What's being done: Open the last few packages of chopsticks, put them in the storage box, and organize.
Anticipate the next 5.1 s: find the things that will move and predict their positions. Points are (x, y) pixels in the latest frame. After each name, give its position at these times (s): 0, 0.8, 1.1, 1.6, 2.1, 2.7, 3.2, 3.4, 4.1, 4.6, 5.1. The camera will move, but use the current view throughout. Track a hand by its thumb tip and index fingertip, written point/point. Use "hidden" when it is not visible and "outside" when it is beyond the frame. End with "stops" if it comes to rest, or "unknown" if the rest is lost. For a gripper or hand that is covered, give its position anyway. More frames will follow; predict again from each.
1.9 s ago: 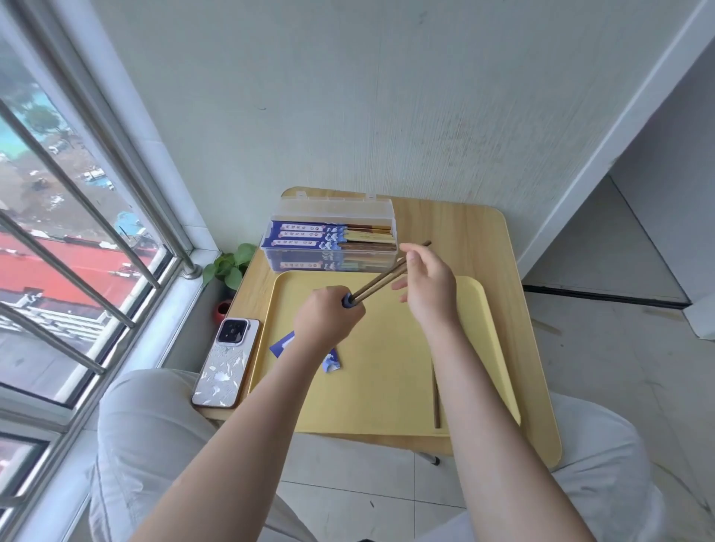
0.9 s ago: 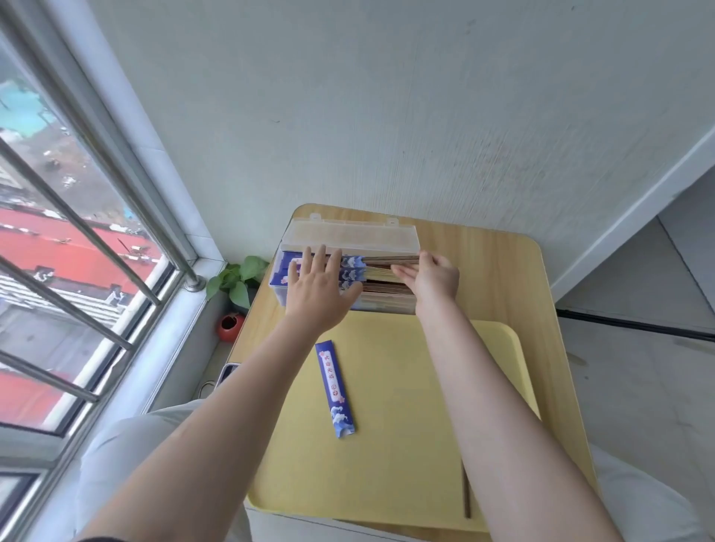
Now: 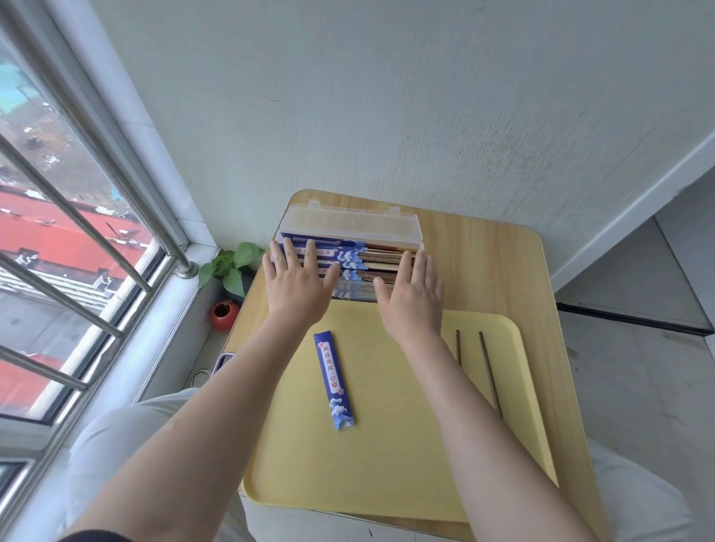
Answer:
blue paper chopstick sleeve: (334, 379) (334, 379) (338, 371) (362, 353) (335, 355) (318, 338) (323, 340) (327, 338) (342, 341) (391, 340) (363, 392)
brown wooden chopstick: (458, 351) (458, 351) (458, 351) (458, 351) (440, 414) (425, 355) (474, 345) (469, 343) (410, 347) (431, 349) (389, 358)
brown wooden chopstick: (492, 380) (492, 380) (492, 380) (492, 380) (492, 380) (492, 380) (492, 380) (492, 380) (492, 380) (492, 380) (484, 411)
left hand: (335, 263)/(307, 237) (334, 264)/(309, 237) (331, 292)/(321, 273) (359, 358)/(366, 367) (366, 363)/(350, 371) (319, 346)/(342, 353) (333, 351)/(344, 358) (337, 351)/(349, 357) (356, 349)/(370, 354) (408, 368)/(401, 358) (393, 380)/(394, 384)
right hand: (382, 276)/(411, 253) (389, 281)/(408, 258) (318, 369)/(346, 355) (356, 375)/(370, 398) (442, 394)/(438, 356) (430, 366)/(425, 352) (449, 341)/(430, 353) (440, 342)/(420, 352) (414, 345)/(396, 344) (435, 346)/(434, 342) (474, 398)/(482, 375)

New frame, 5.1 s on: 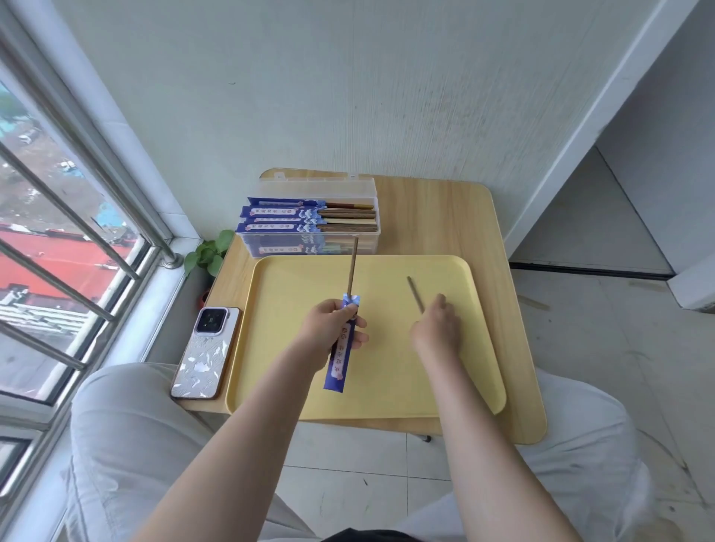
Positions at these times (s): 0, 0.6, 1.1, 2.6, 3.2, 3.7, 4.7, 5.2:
blue paper chopstick sleeve: (342, 344) (326, 341) (330, 319) (299, 201) (282, 194) (281, 200) (302, 201) (308, 200)
brown wooden chopstick: (350, 293) (335, 288) (347, 288) (349, 203) (323, 200) (323, 204) (343, 205) (349, 205)
brown wooden chopstick: (423, 312) (392, 282) (411, 244) (347, 204) (321, 200) (322, 205) (343, 208) (349, 208)
clear plastic storage box with hinged lid: (311, 219) (311, 219) (311, 219) (311, 219) (311, 219) (311, 219) (333, 219) (338, 218)
left hand: (354, 309)/(355, 313) (341, 305)/(343, 310) (334, 312)/(347, 316) (304, 204)/(297, 185) (285, 219)/(276, 206) (292, 210)/(284, 193) (314, 213)/(275, 200) (310, 217)/(282, 197)
right hand: (430, 323)/(437, 305) (396, 293)/(393, 275) (392, 257)/(380, 270) (410, 198)/(407, 197) (389, 201)/(380, 192) (370, 203)/(366, 201) (382, 205)/(394, 197) (382, 206)/(396, 197)

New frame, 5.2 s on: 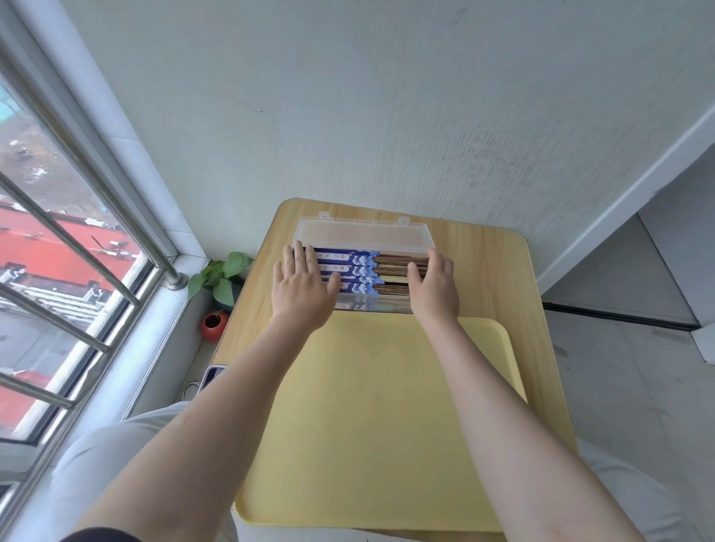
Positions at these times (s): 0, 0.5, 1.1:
left hand: (335, 271)/(305, 243) (275, 222)/(286, 237) (269, 223)/(296, 231)
right hand: (416, 262)/(430, 251) (436, 243)/(432, 255) (451, 238)/(433, 244)

